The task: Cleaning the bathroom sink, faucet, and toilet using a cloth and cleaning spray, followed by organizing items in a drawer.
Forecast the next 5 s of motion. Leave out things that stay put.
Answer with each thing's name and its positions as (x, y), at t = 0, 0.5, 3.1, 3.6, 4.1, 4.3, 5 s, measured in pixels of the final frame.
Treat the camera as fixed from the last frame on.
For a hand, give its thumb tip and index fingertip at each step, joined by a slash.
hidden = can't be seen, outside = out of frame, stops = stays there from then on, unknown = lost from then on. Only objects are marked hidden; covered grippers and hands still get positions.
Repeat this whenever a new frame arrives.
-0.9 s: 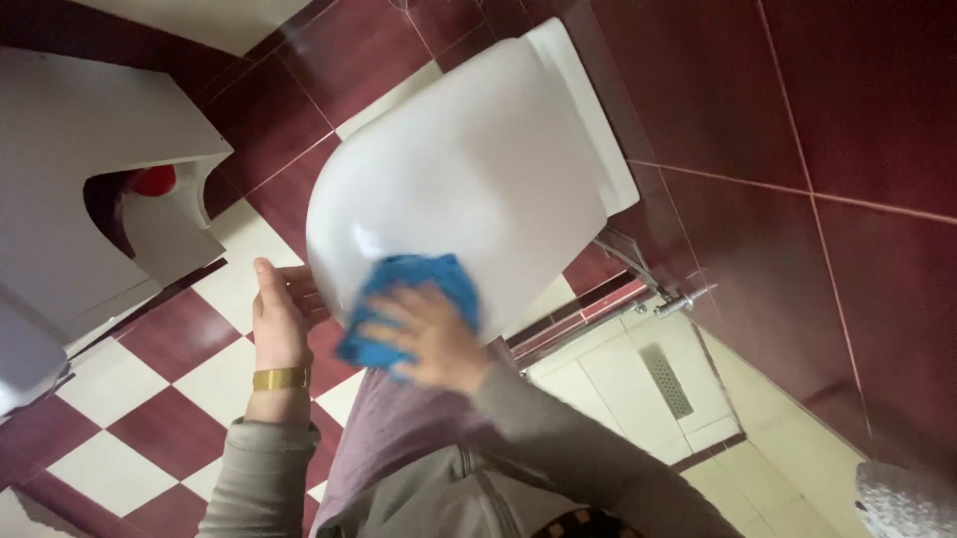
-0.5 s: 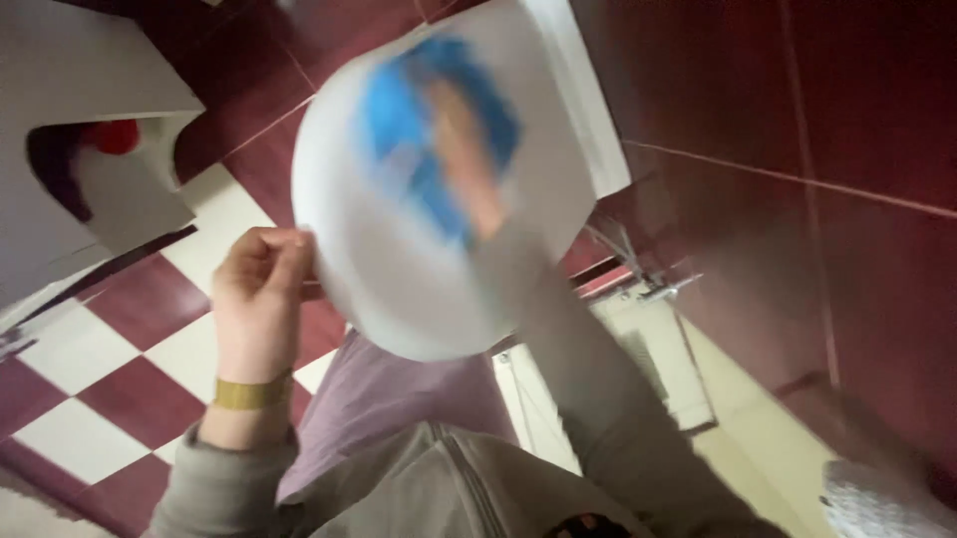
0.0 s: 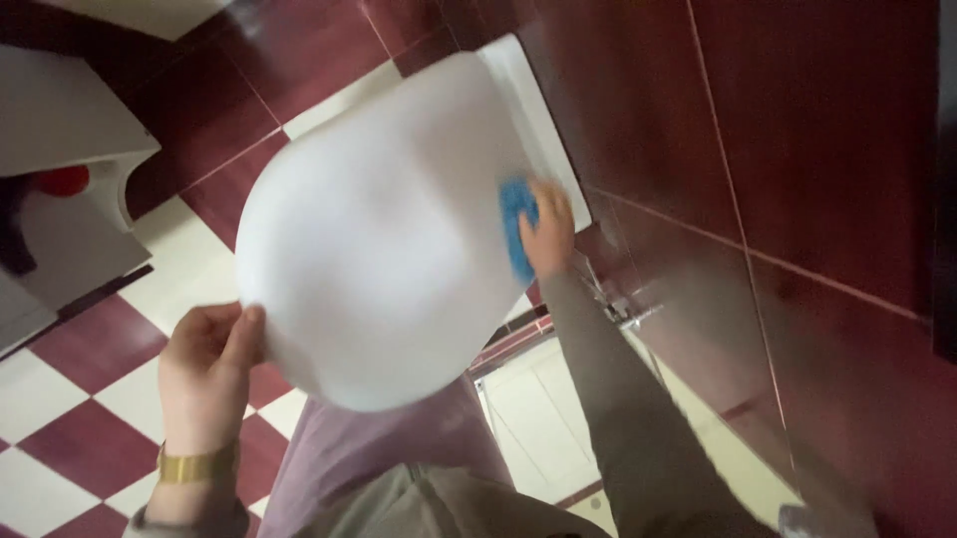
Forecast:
blue cleaning cloth: (517, 227) (521, 90) (610, 269) (470, 243) (470, 158) (480, 224) (308, 201)
white toilet lid: (392, 239) (387, 224) hidden (627, 150) stops
right hand: (522, 211)/(522, 182) (522, 140)/(514, 107) (616, 301)/(607, 266) (483, 247)/(465, 218) (463, 198)/(457, 152) (467, 255)/(463, 222) (287, 207)/(324, 194)

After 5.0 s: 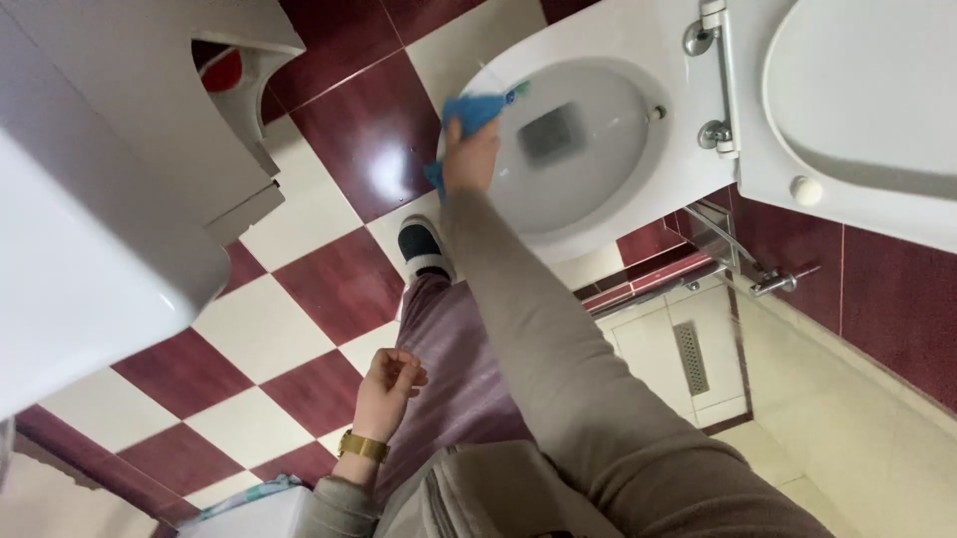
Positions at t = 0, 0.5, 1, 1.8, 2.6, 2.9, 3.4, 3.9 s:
blue cleaning cloth: (465, 131) (536, 167) (618, 209) (693, 253) (651, 367) (332, 520) outside outside
left hand: (416, 361)/(410, 359) (795, 241)/(832, 201) outside outside (427, 448)/(405, 411) outside outside outside
right hand: (447, 135)/(479, 125) (579, 233)/(591, 221) (677, 235)/(685, 211) (695, 272)/(695, 227) (616, 382)/(662, 306) (326, 530)/(324, 489) (17, 473)/outside outside

